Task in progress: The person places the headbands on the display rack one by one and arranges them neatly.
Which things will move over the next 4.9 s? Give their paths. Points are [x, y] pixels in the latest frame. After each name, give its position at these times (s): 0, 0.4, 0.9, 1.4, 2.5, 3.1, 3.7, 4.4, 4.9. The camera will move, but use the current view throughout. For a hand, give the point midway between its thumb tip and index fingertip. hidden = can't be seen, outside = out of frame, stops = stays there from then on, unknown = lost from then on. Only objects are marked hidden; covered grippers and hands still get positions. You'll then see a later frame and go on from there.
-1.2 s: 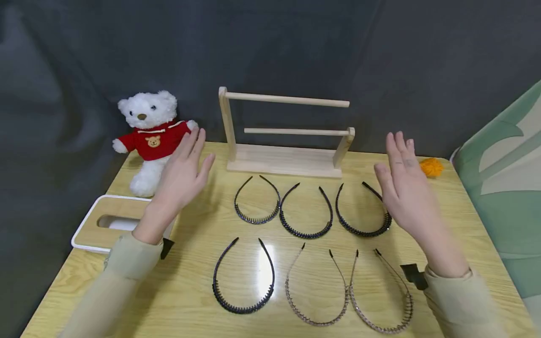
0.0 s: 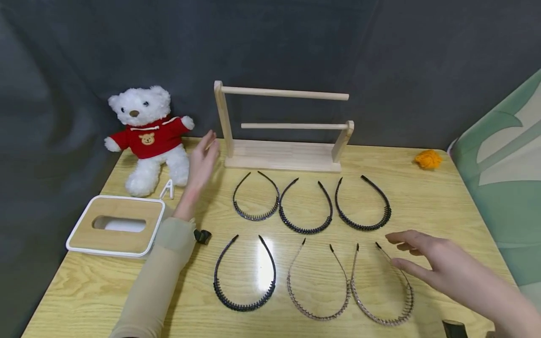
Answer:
left hand: [220, 135] [228, 140] [233, 144] stops
right hand: [394, 252] [390, 283] [391, 304] [389, 315] [398, 325] [393, 323] [388, 323] [388, 316] [392, 315]

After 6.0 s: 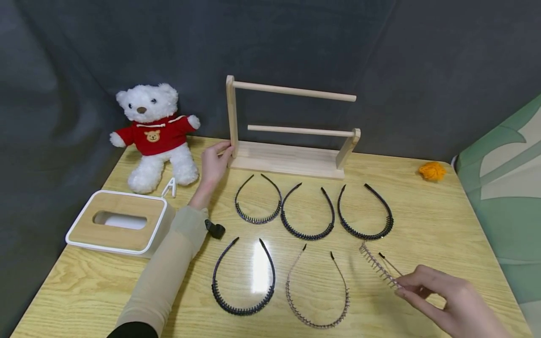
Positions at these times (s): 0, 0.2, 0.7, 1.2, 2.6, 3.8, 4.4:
pink toothed headband: [390, 274] [390, 265] [397, 249] [388, 231] [383, 182] [377, 155] [375, 138]
right hand: [398, 292] [406, 282] [417, 257] [408, 228] [406, 171] [397, 140] [395, 120]

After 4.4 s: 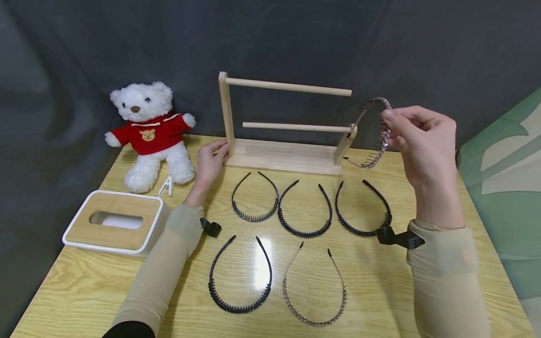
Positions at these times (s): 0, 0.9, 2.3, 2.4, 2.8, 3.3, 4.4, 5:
pink toothed headband: [370, 133] [364, 117] [346, 107] [343, 107] [333, 105] [322, 104] [294, 103] [280, 104]
right hand: [390, 114] [382, 97] [357, 86] [355, 86] [344, 85] [333, 84] [302, 90] [289, 90]

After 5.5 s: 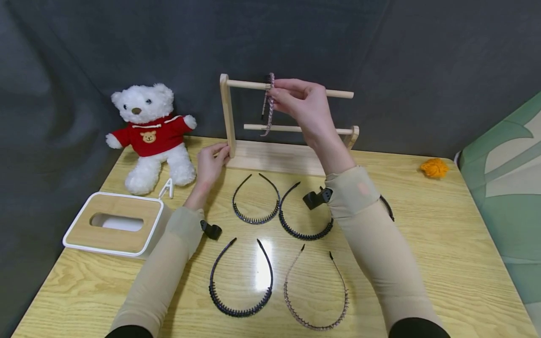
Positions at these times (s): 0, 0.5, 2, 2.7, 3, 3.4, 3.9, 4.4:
pink toothed headband: [269, 103] [258, 102] [237, 103] stops
right hand: [277, 88] [265, 86] [241, 83] [243, 82] [254, 84] [272, 102] [289, 140] [312, 198]

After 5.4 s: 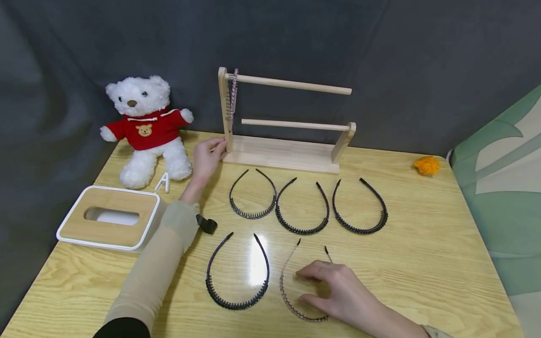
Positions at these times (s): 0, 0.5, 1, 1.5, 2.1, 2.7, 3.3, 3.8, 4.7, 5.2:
pink toothed headband: [311, 284] [311, 284] [311, 284] [310, 283] [311, 284] [310, 275] [319, 251] [334, 221] [344, 197] [348, 189]
right hand: [302, 288] [307, 311] [318, 315] [320, 318] [318, 322] [320, 310] [332, 271] [349, 233] [364, 200] [366, 192]

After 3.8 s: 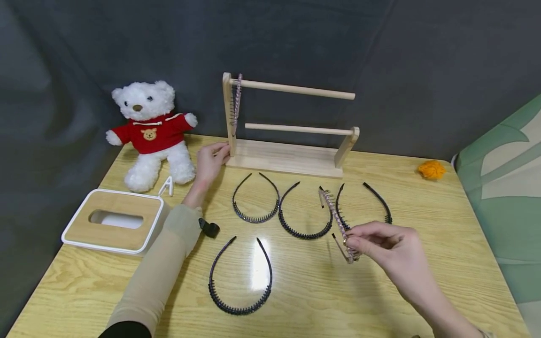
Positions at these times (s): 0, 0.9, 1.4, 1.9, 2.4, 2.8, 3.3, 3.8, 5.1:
pink toothed headband: [337, 225] [348, 201] [352, 193] [360, 177] [365, 159] [368, 147] [373, 132] [374, 125] [358, 115]
right hand: [352, 238] [367, 204] [370, 197] [381, 180] [388, 158] [392, 145] [397, 127] [398, 119] [378, 106]

